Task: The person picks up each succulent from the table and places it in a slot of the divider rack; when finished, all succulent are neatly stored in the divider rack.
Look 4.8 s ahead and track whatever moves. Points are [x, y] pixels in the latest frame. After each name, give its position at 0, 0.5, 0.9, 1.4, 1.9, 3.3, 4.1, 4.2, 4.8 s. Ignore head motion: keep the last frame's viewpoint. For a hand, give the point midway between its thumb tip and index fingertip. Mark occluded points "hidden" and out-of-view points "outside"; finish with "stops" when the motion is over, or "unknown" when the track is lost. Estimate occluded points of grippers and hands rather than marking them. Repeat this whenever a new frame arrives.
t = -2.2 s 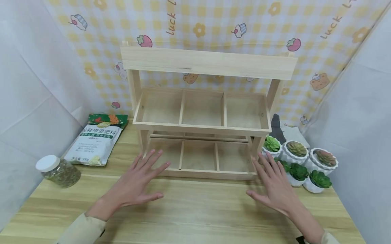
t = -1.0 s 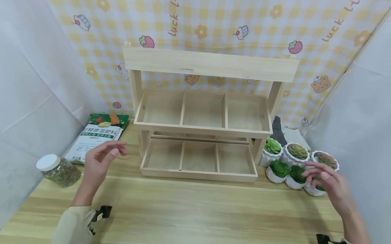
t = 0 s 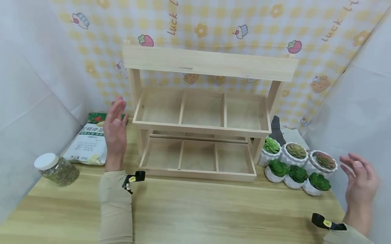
reddish succulent in white ribbed pot: [321, 164] [321, 164] [319, 161] [320, 161] [322, 161] [318, 151] [275, 158] [271, 159] [250, 156]
left hand: [118, 109] [135, 107] stops
right hand: [352, 158] [335, 157] [321, 161] [319, 161] [326, 163] [326, 149] [280, 154] [276, 155] [255, 151]

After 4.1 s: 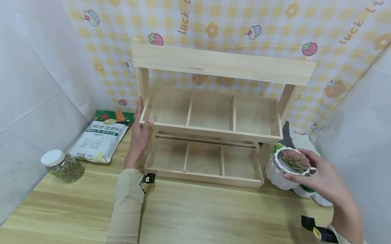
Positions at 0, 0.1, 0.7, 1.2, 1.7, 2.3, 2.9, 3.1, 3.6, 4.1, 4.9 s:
reddish succulent in white ribbed pot: [288, 167] [284, 167] [261, 163] [252, 160] [249, 159] [241, 163] stops
right hand: [292, 161] [287, 162] [265, 157] [254, 156] [251, 156] [243, 162] [246, 161] [256, 163] [297, 163] [317, 156] [313, 159]

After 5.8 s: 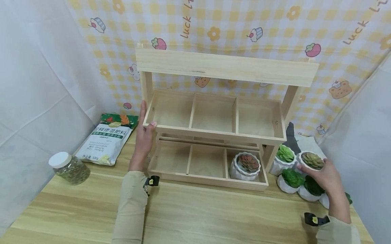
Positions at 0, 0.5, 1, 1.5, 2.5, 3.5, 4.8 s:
olive-green succulent in white ribbed pot: [310, 163] [310, 162] [312, 160] [319, 159] [315, 159] [291, 174] [254, 178]
right hand: [315, 164] [315, 163] [317, 161] [326, 158] [322, 157] [294, 171] [255, 174]

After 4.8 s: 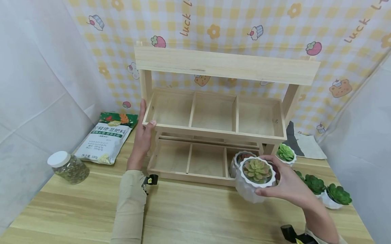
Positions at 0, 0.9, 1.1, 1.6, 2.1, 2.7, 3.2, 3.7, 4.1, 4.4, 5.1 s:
olive-green succulent in white ribbed pot: [255, 178] [233, 171] [228, 169] [220, 165] [213, 159] [212, 156] [208, 158] stops
right hand: [256, 173] [234, 169] [228, 167] [219, 162] [214, 156] [212, 154] [208, 157] [205, 160] [205, 159] [207, 159] [252, 171]

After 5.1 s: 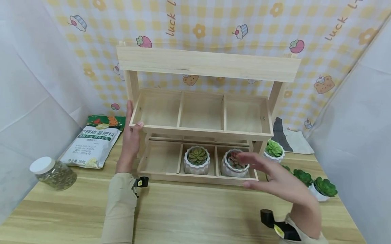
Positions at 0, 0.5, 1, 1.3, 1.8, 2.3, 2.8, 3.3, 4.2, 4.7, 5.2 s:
lime-green succulent in white ribbed pot: [274, 152] [274, 152] [274, 152] [274, 152] [273, 153] [272, 152] [273, 153] [277, 149] [290, 148] [286, 156] [271, 164]
right hand: [240, 169] [278, 160] [284, 150] [286, 146] [277, 148] [273, 152] [274, 152] [279, 147] [296, 145] [293, 153] [276, 163]

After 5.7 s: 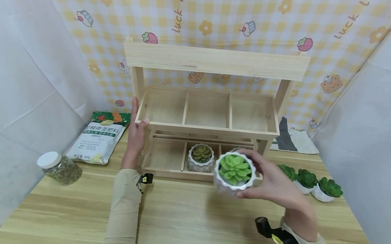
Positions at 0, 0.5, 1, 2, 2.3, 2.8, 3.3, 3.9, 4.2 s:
lime-green succulent in white ribbed pot: [234, 174] [203, 174] [182, 167] [167, 156] [165, 152] [166, 150] [165, 152] [162, 154] [163, 154]
right hand: [235, 173] [203, 171] [181, 164] [165, 153] [164, 150] [163, 149] [163, 151] stops

